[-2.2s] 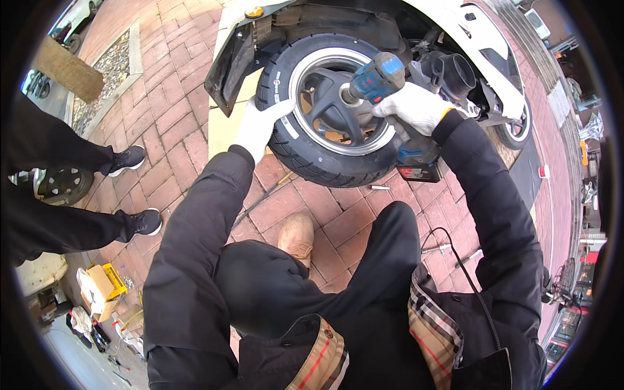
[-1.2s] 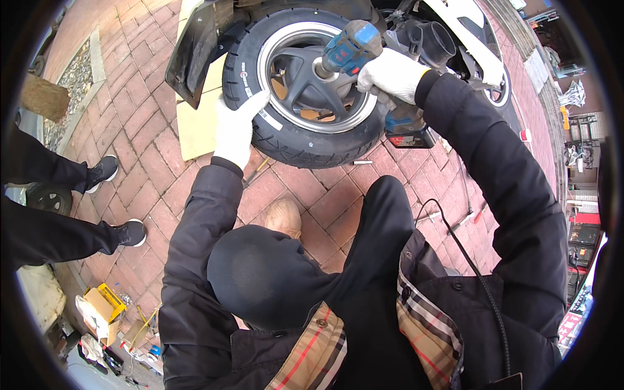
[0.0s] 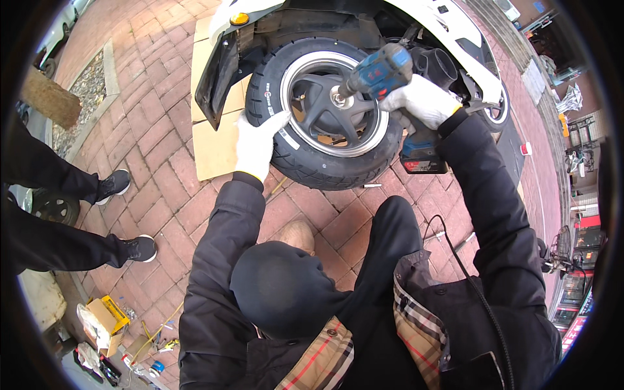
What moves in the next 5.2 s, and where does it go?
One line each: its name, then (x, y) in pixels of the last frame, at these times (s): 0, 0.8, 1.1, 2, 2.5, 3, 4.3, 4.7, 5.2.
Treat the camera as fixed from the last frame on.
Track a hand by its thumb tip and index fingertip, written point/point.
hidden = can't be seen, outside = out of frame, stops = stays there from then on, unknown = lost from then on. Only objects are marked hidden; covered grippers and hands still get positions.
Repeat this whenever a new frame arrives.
blue cordless impact wrench: (398, 97) (385, 101) (383, 102) (442, 128) (450, 202) (442, 213) (376, 240) stops
scooter rear wheel with black tire: (330, 109) (327, 109) (325, 108) (321, 112) (318, 106) (311, 101) (331, 107) stops
left hand: (286, 115)/(265, 104) (274, 109)/(266, 103) (275, 112)/(267, 106) (262, 112)/(256, 105) (279, 133)/(269, 121) (257, 97)/(261, 95) (334, 89)/(330, 85) (429, 75)/(428, 76) (458, 248)/(456, 244)
right hand: (386, 101)/(388, 109) (374, 108)/(382, 116) (374, 111)/(376, 116) (430, 142)/(428, 132) (442, 201)/(444, 193) (437, 217)/(439, 210) (448, 259)/(456, 261) (454, 282)/(462, 284) (469, 330)/(471, 327)

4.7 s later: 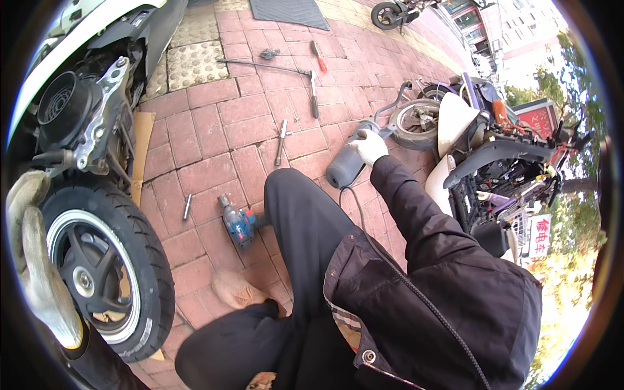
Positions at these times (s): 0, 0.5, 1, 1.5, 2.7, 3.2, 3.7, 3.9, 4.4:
exhaust muffler with chrome shield: (355, 156) (355, 156) (355, 156) (355, 156) (364, 145) (374, 133) (410, 68) (411, 51) (524, 192)
left hand: (40, 228)/(43, 203) (267, 350)/(263, 333) (454, 238)/(425, 230) (368, 175)/(356, 182) (316, 182)/(311, 195) (314, 178)/(312, 189) (213, 238)/(230, 217) (138, 327)/(167, 274) unknown
right hand: (349, 144)/(358, 133) (416, 185)/(414, 169) (447, 194)/(442, 184) (435, 142)/(432, 143) (412, 76)/(412, 77) (430, 46)/(430, 47) outside outside outside

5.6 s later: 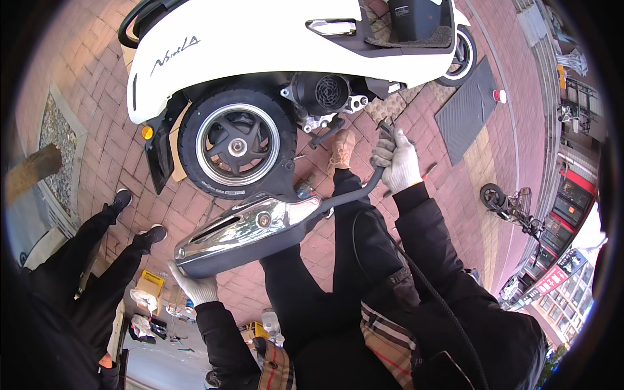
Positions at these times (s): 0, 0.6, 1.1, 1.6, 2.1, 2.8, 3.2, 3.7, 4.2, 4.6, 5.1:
exhaust muffler with chrome shield: (255, 232) (290, 233) (281, 225) (275, 209) (279, 194) (297, 192) (302, 194) (284, 186) (264, 171) (261, 159) (258, 161)
left hand: (168, 261)/(183, 247) (212, 276)/(224, 263) (199, 268)/(210, 256) (188, 251)/(200, 242) (185, 239)/(192, 231) (192, 254)/(198, 245) (196, 260)/(203, 248) (182, 242)/(189, 231) (161, 213)/(169, 204) (154, 193)/(164, 187) (160, 187)/(172, 178)
right hand: (399, 124)/(386, 132) (387, 100)/(378, 113) (377, 98)/(369, 109) (373, 98)/(368, 106) (374, 94)/(369, 102) stops

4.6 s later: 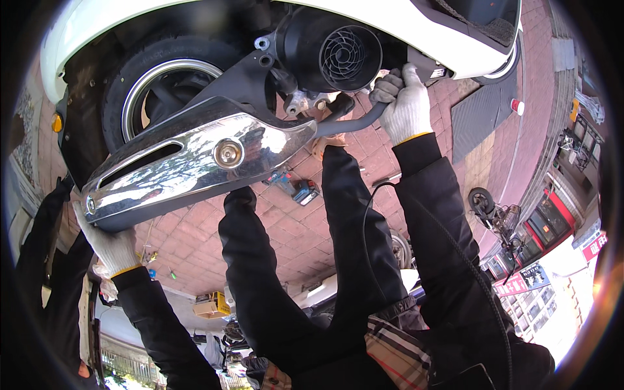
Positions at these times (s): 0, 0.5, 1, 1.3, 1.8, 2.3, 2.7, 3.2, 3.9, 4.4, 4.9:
exhaust muffler with chrome shield: (207, 161) (199, 163) (205, 152) (204, 146) (201, 143) (202, 139) (202, 139) (204, 138) (201, 134) (206, 141) (208, 140)
left hand: (76, 201)/(91, 186) (81, 195)/(97, 175) (74, 202)/(87, 180) (75, 205)/(84, 174) (66, 202)/(76, 167) (69, 203)/(78, 178) (69, 206)/(78, 180) (72, 209)/(80, 185) (73, 200)/(78, 178) (75, 212)/(79, 187) (79, 207)/(86, 181)
right hand: (411, 61)/(401, 76) (411, 67)/(400, 78) (402, 59)/(397, 72) (400, 53)/(391, 59) (391, 68)/(382, 68) (382, 83)/(372, 72) (381, 81)/(371, 74) (383, 79)/(373, 73) (379, 78)/(368, 74) stops

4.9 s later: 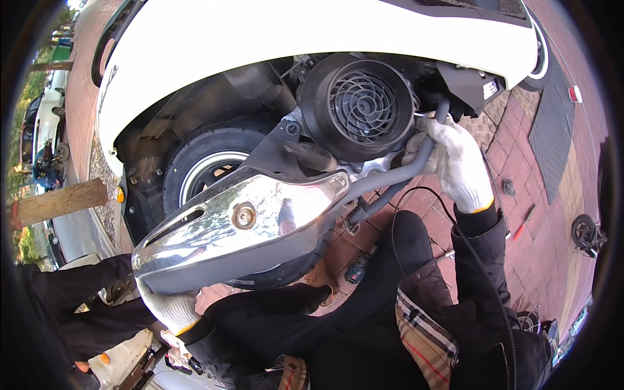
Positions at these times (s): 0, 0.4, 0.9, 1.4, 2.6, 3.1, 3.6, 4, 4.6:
exhaust muffler with chrome shield: (244, 229) (240, 225) (242, 219) (238, 211) (231, 224) (231, 224) (231, 224) (212, 151) (205, 138)
short chrome socket: hidden hidden hidden hidden (351, 227) (410, 243) (459, 255) (449, 271) (453, 249)
left hand: (137, 270)/(149, 252) (134, 267)/(145, 249) (133, 262)/(145, 247) (128, 257)/(139, 243) (135, 364)/(125, 331) (145, 346)/(147, 322) (355, 286)/(368, 281) (355, 146)/(353, 126) (351, 138)/(348, 99)
right hand: (433, 119)/(418, 122) (433, 122)/(421, 125) (431, 117)/(418, 122) (431, 115)/(418, 121) (369, 223)/(364, 210) (347, 208)/(349, 205) (449, 247)/(451, 249) (433, 272)/(443, 265) (445, 297)/(450, 294)

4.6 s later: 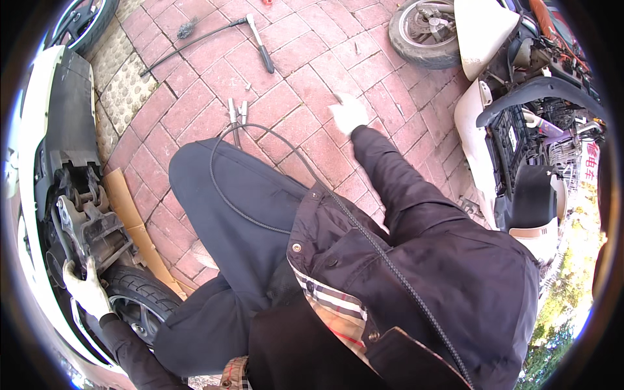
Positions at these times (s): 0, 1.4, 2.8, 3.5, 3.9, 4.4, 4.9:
exhaust muffler with chrome shield: (93, 327) (96, 325) (120, 343) (127, 322) stops
metal mounting bolt: (356, 48) hidden (88, 308) stops
left hand: (83, 261)/(68, 261) (94, 270)/(75, 266) outside (163, 387)/(152, 373) stops
right hand: (332, 108)/(335, 96) (367, 57)/(371, 57) (85, 280)/(78, 267) (88, 281)/(83, 274) stops

